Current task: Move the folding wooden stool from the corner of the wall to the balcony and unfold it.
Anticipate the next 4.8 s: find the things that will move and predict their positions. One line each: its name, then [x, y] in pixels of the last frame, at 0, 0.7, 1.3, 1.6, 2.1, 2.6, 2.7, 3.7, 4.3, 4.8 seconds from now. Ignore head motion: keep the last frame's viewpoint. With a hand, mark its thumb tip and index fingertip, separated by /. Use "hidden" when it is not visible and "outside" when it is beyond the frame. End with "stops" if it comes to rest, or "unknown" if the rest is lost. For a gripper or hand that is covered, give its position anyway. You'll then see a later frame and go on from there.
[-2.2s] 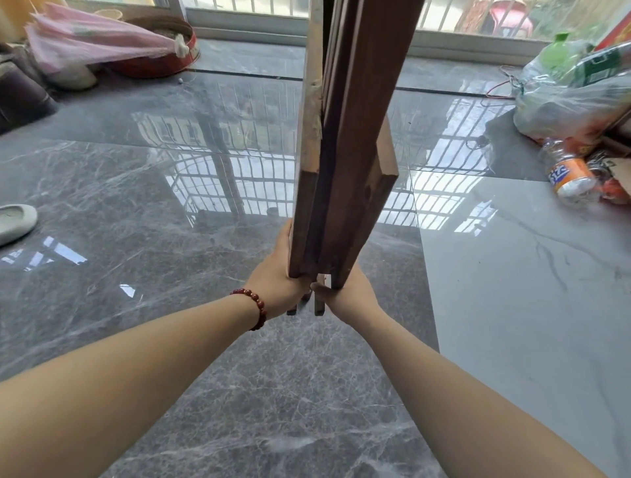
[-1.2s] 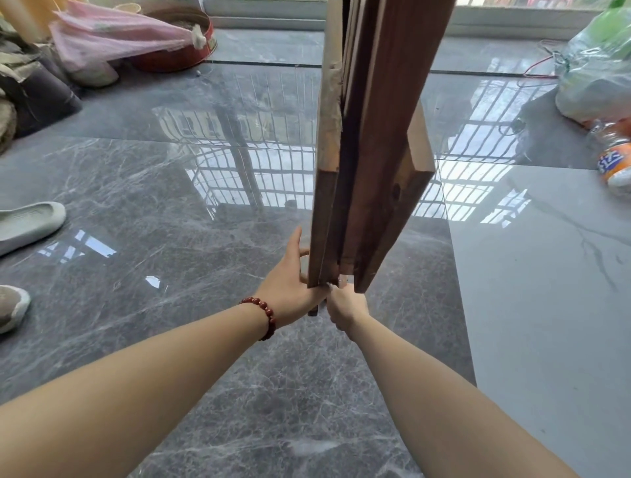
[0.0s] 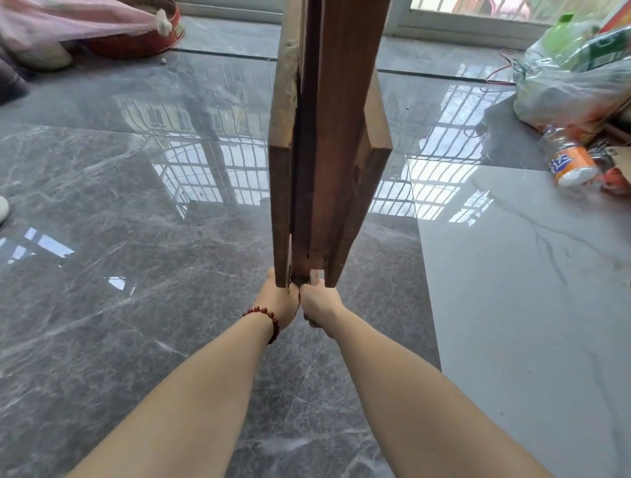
folding wooden stool: [325, 148] [310, 146] [323, 152] [333, 161] [325, 148] [330, 150] [328, 151] [314, 149] [326, 148] [358, 170]
left hand: [294, 280]/[290, 265] [294, 283]/[299, 275] [295, 290]/[292, 290] [300, 293]/[304, 295] [294, 288]/[289, 273] [292, 288]/[289, 272] [294, 293]/[296, 278] [297, 291]/[298, 295] [303, 294]/[305, 299] [297, 308]/[296, 307]
right hand: [304, 283]/[300, 291] [313, 292]/[309, 294] [316, 298]/[314, 300] [315, 301]/[310, 301] [311, 298]/[307, 297] [317, 301]/[315, 301] [319, 302]/[316, 302] [312, 295]/[307, 297] [318, 300]/[313, 300] [311, 304]/[311, 308]

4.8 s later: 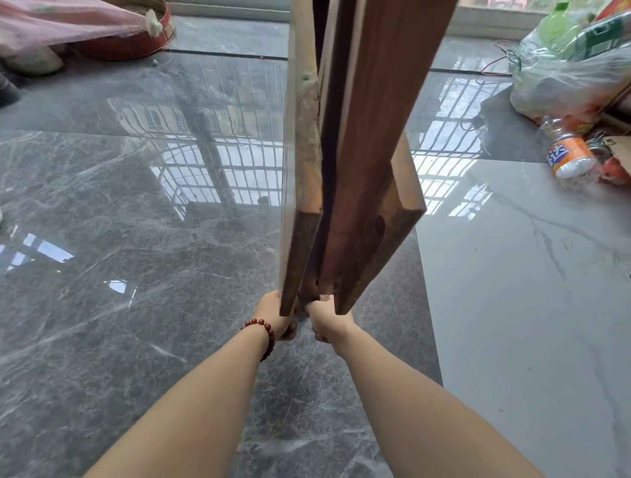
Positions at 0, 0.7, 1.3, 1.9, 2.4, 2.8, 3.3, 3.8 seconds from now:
folding wooden stool: [350, 168] [355, 168] [259, 165] [258, 161] [251, 156] [319, 152] [332, 155] [293, 156]
left hand: [292, 308]/[291, 308] [311, 310]/[295, 299] [287, 300]/[284, 294] [249, 290]/[245, 307] [252, 289]/[256, 289] [287, 293]/[291, 274] [281, 299]/[286, 276] [269, 302]/[269, 305]
right hand: [307, 305]/[307, 308] [320, 296]/[325, 291] [305, 300]/[300, 306] [293, 303]/[327, 281] [267, 288]/[282, 282] [331, 282]/[329, 274] [353, 292]/[352, 286] [290, 324]/[318, 300]

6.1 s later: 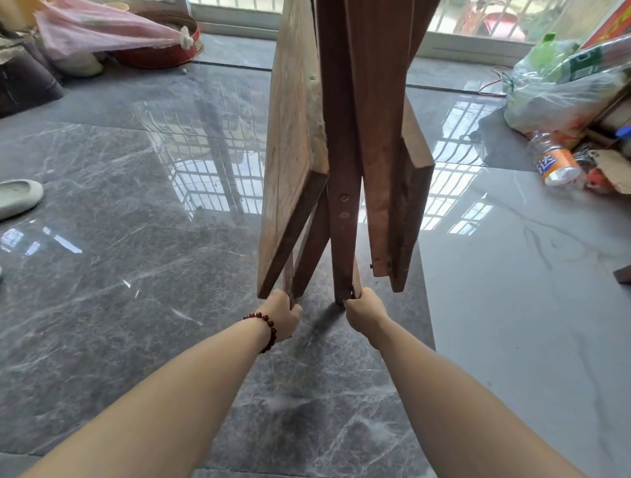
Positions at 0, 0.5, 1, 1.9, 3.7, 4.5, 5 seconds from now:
folding wooden stool: [345, 158] [344, 160] [359, 174] [355, 137] [374, 149] [363, 140] [363, 140]
left hand: [294, 305]/[289, 318] [291, 311]/[285, 321] [296, 332]/[297, 343] [292, 285]/[289, 281] [306, 332]/[293, 319] [350, 314]/[320, 272] [394, 242]/[366, 250]

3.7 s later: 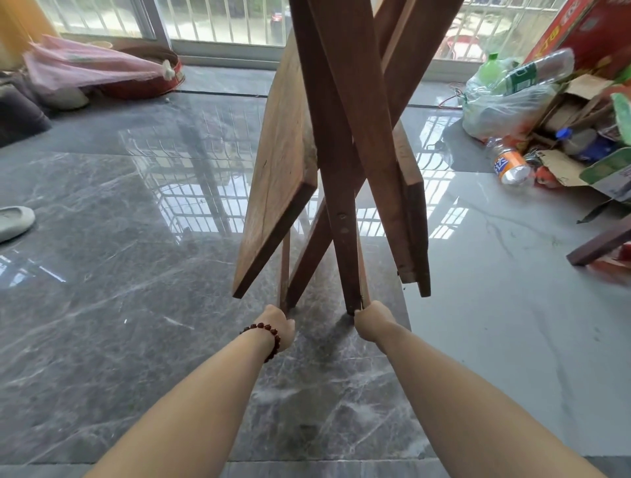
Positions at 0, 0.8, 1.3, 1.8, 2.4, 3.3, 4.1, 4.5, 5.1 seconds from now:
folding wooden stool: [340, 158] [329, 150] [329, 150] [329, 150] [331, 143] [335, 145] [396, 96] [393, 88] [400, 78]
left hand: [290, 324]/[278, 314] [322, 295]/[296, 264] [332, 213]/[319, 227] [303, 90]/[328, 164] outside outside/[283, 2] outside outside outside
right hand: [358, 312]/[365, 312] [331, 296]/[342, 283] [377, 211]/[369, 225] [401, 134]/[361, 196] [411, 146]/[361, 166] [434, 161]/[406, 157] outside/[575, 79] outside outside

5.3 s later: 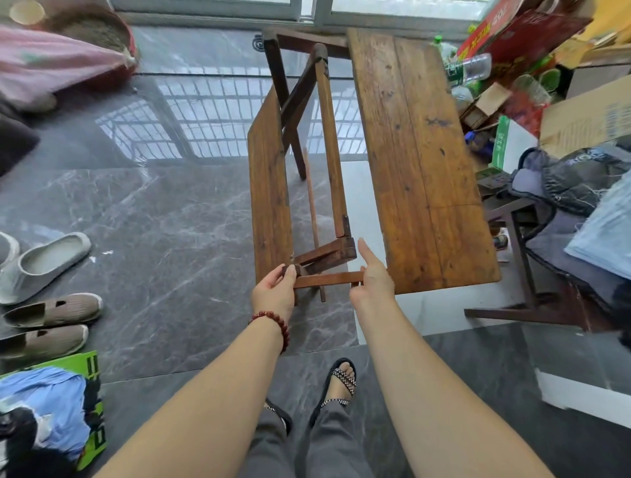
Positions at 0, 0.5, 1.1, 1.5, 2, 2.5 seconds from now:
folding wooden stool: [340, 177] [336, 175] [339, 185] [339, 192] [338, 186] [329, 182]
left hand: [293, 265]/[288, 264] [292, 266]/[283, 268] [274, 266]/[298, 299] [269, 258]/[294, 267] [267, 260]/[280, 279] [254, 254]/[251, 283]

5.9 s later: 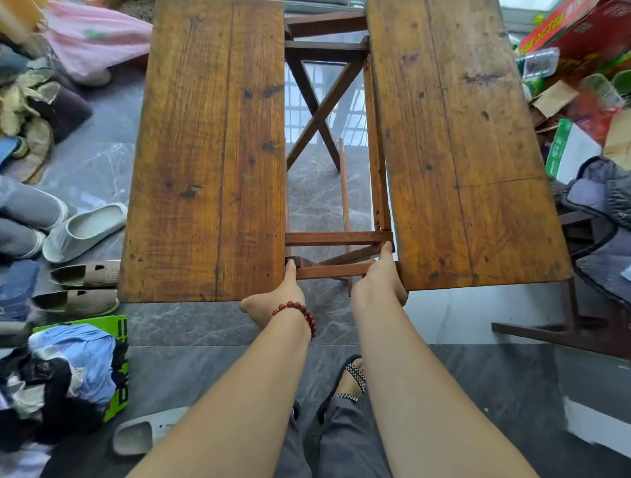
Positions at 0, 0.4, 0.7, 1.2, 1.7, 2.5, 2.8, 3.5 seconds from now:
folding wooden stool: hidden hidden hidden [334, 160] [334, 155] [340, 172] [338, 180] [353, 199]

